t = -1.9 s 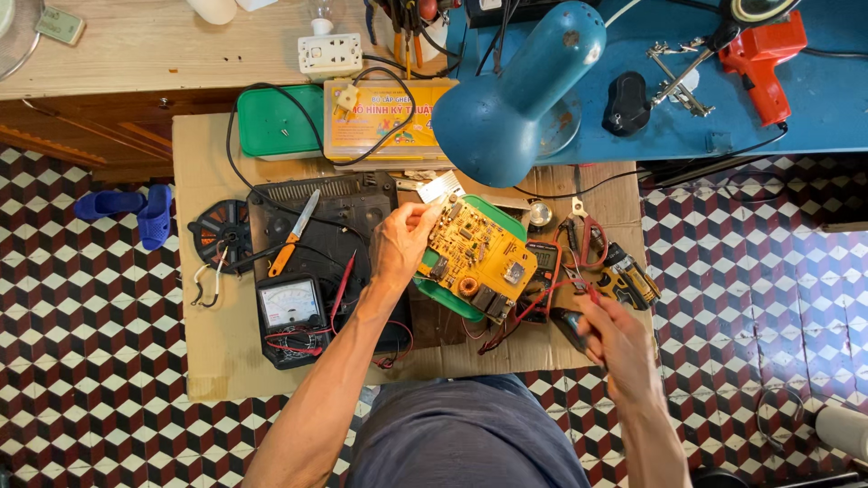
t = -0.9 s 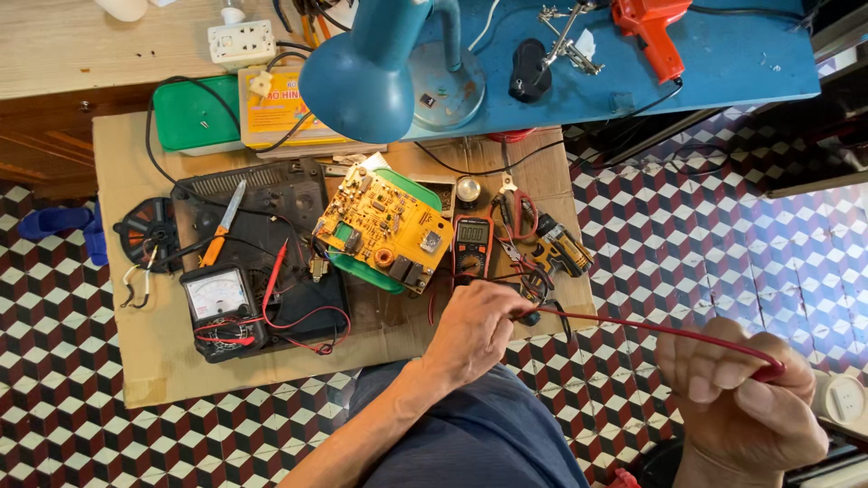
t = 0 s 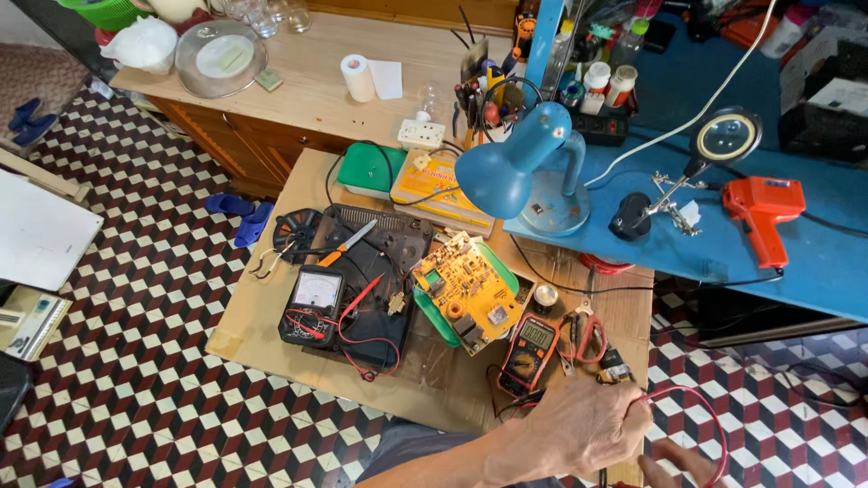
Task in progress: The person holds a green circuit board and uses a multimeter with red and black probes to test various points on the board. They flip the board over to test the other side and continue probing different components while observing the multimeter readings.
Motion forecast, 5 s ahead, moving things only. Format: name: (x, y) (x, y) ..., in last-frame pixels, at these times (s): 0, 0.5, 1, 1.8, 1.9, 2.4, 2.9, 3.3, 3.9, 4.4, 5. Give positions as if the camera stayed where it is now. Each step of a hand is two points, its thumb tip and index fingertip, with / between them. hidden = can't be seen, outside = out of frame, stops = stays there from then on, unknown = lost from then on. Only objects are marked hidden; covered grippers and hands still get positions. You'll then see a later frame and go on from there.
red multimeter probe: hidden hidden hidden (388, 341) (392, 347) (351, 350) (338, 288) (331, 247) (328, 249) (327, 241) (321, 255)
black multimeter probe: hidden hidden (529, 323) (382, 355) (384, 359) (359, 328) (331, 293) (327, 254) (326, 256) (325, 248) (320, 262)
cream power plug with black cord: (422, 160) (422, 160) (422, 160) (392, 161) (401, 166) (381, 122) (393, 126) (392, 136) (398, 125) (401, 136) (397, 129)
left hand: (635, 430)/(620, 422) (549, 319)/(529, 368) (408, 464)/(449, 462) (413, 191)/(407, 173) (417, 192)/(413, 182) (403, 141)/(398, 135) (408, 146)/(408, 138) (400, 157)/(407, 148) (411, 145)/(413, 142) (403, 153)/(407, 147) (407, 153)/(406, 147)
right hand: (641, 448)/(651, 414) (636, 434)/(626, 402) (540, 311)/(538, 299) (385, 352)/(395, 351) (384, 370)/(391, 365) (354, 352)/(364, 358) (368, 295)/(353, 307) (366, 252)/(350, 266) (365, 250)/(346, 266) (366, 241)/(346, 258) (358, 253)/(340, 274)

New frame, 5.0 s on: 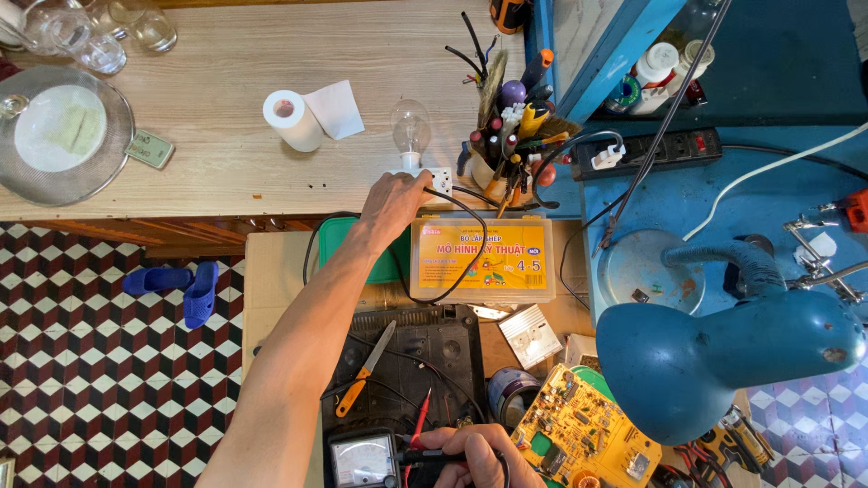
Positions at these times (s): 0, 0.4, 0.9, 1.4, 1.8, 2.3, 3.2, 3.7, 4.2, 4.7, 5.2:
red multimeter probe: (426, 443) (425, 446) (419, 479) outside outside outside outside outside (707, 473) (696, 468) (696, 479)
black multimeter probe: (431, 458) (433, 463) outside outside outside outside outside outside outside outside outside
left hand: (427, 197)/(421, 188) (431, 191)/(424, 180) (370, 214)/(356, 178) (392, 224)/(392, 184) (402, 287)/(394, 253) outside outside outside outside outside outside
right hand: (483, 436)/(457, 454) (483, 440)/(456, 457) (463, 470)/(444, 480) (460, 479)/(437, 486) outside outside outside outside/(726, 484) (715, 482)/(704, 457) (700, 477)/(691, 454) outside/(690, 464)

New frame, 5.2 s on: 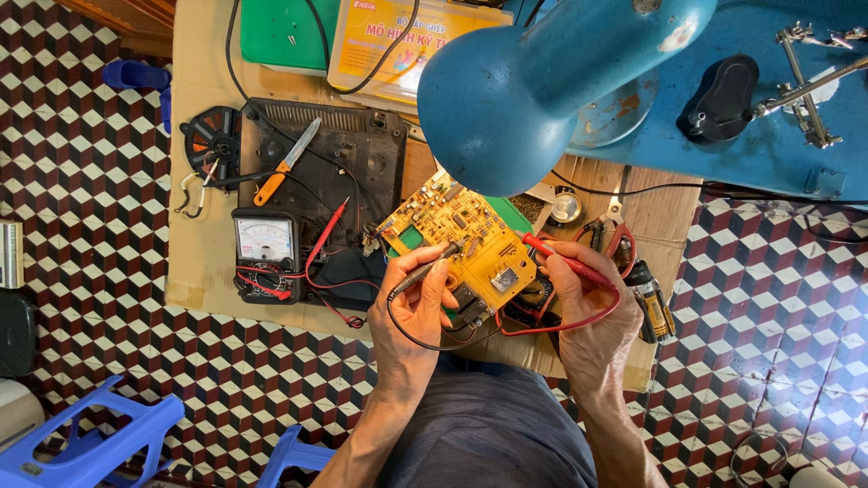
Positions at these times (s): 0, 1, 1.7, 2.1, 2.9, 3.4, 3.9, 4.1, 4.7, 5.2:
red multimeter probe: (557, 258) (543, 277) (521, 277) (521, 274) (525, 269) (524, 240) (518, 233) (515, 238) (461, 314) (507, 246)
black multimeter probe: (427, 266) (362, 313) (363, 313) (365, 312) (378, 294) (415, 234) (413, 224) (412, 227) (404, 248) (414, 231)
left hand: (440, 271)/(440, 254) (372, 315)/(376, 300) (371, 319)/(373, 304) (372, 317)/(376, 302) (383, 308)/(382, 286) (427, 235)/(421, 209) (424, 230)/(420, 210) (419, 232)/(416, 214) (415, 257)/(412, 239) (422, 237)/(418, 222)
right hand: (555, 265)/(558, 245) (547, 296)/(550, 276) (530, 303)/(534, 274) (529, 302)/(535, 272) (530, 295)/(537, 264) (528, 253)/(531, 232) (524, 241)/(526, 225) (518, 249)/(519, 232) (467, 348)/(476, 328) (516, 259)/(517, 242)

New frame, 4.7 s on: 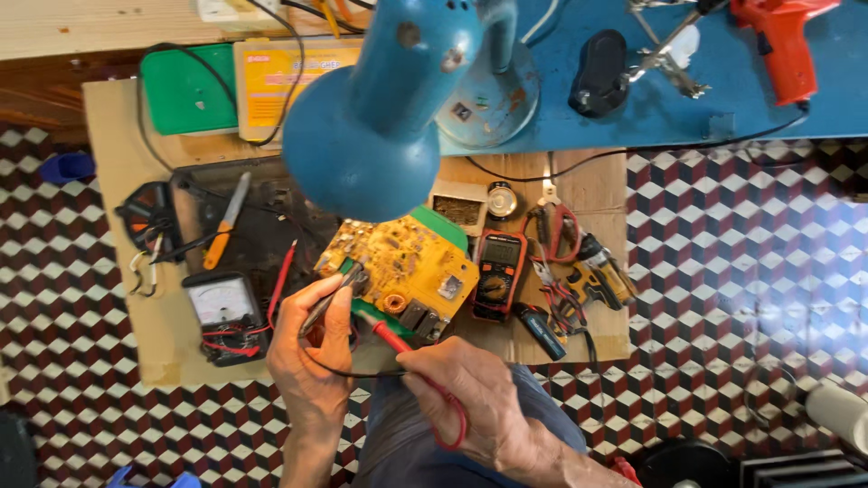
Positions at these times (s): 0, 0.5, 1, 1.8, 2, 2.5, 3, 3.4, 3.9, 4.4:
red multimeter probe: (397, 346) (437, 262) (440, 247) stops
black multimeter probe: (335, 291) (339, 274) (344, 262) stops
left hand: (348, 298)/(341, 280) (347, 278)/(341, 263) (354, 262)/(348, 246) (355, 262)/(349, 246) (354, 263)/(348, 247) (353, 262)/(349, 247) (354, 261)/(350, 246) (356, 261)/(352, 245) (357, 261)/(353, 245) (353, 263)/(346, 250)
right hand: (411, 376)/(412, 356) (447, 273)/(446, 255) (435, 251)/(435, 234) (433, 250)/(433, 235) unknown

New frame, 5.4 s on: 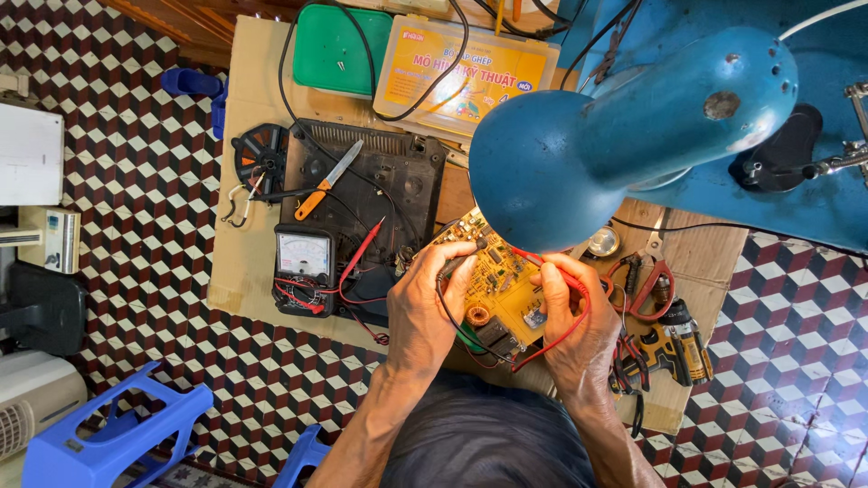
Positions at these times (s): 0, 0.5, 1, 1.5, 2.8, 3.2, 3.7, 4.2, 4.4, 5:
red multimeter probe: (542, 263) (549, 267) (548, 267) (546, 265) (543, 259) (540, 259) (530, 259) (528, 261) (528, 261) (517, 277)
left hand: (470, 262)/(466, 246) (473, 260)/(468, 246) (475, 261)/(471, 245) (473, 259)/(467, 246) (476, 251)/(472, 238) (479, 246)/(477, 235) stops
right hand: (549, 271)/(549, 258) (548, 268)/(548, 255) (548, 270)/(548, 256) (548, 269)/(548, 256) (544, 264)/(545, 250) (538, 266)/(542, 252) (519, 277)/(531, 258) (523, 279)/(530, 262) (524, 280)/(532, 262) (516, 290)/(524, 272)

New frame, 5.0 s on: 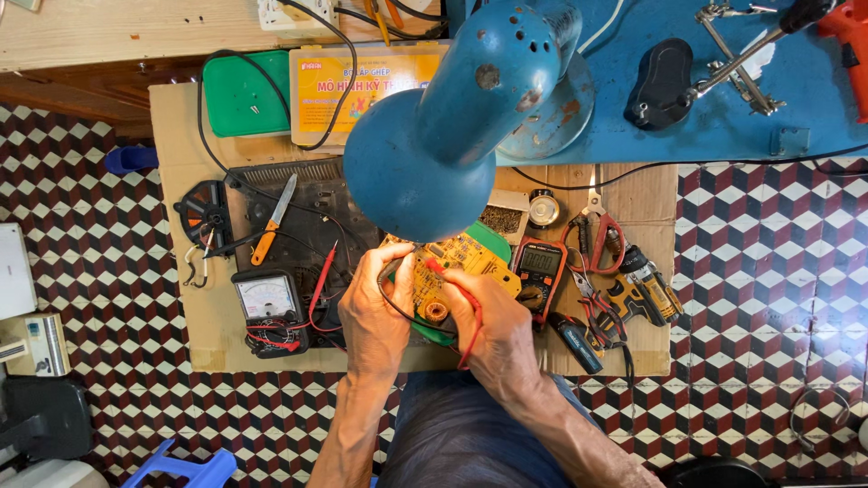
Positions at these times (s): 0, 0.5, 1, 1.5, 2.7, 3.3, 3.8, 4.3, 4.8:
red multimeter probe: (446, 277) (458, 259) (453, 261) (455, 259) (459, 324) (436, 394) (376, 325) (391, 268) (396, 259)
black multimeter probe: (395, 263) (395, 264) (386, 261) (397, 262) (448, 384) (451, 377) (556, 310) (476, 263) (465, 252)
left hand: (408, 258)/(402, 245) (409, 259)/(403, 246) (403, 257)/(399, 243) (411, 257)/(408, 240) (462, 388)/(449, 364) (434, 405)/(436, 364) (388, 323)/(380, 306) (401, 266)/(399, 252) (407, 257)/(406, 244)
right hand: (449, 289)/(451, 270) (461, 276)/(463, 260) (454, 281)/(454, 264) (450, 285)/(454, 262) (478, 367)/(477, 337) (463, 455)/(460, 386) (538, 317)/(552, 294) (477, 271)/(479, 256) (464, 264)/(465, 245)

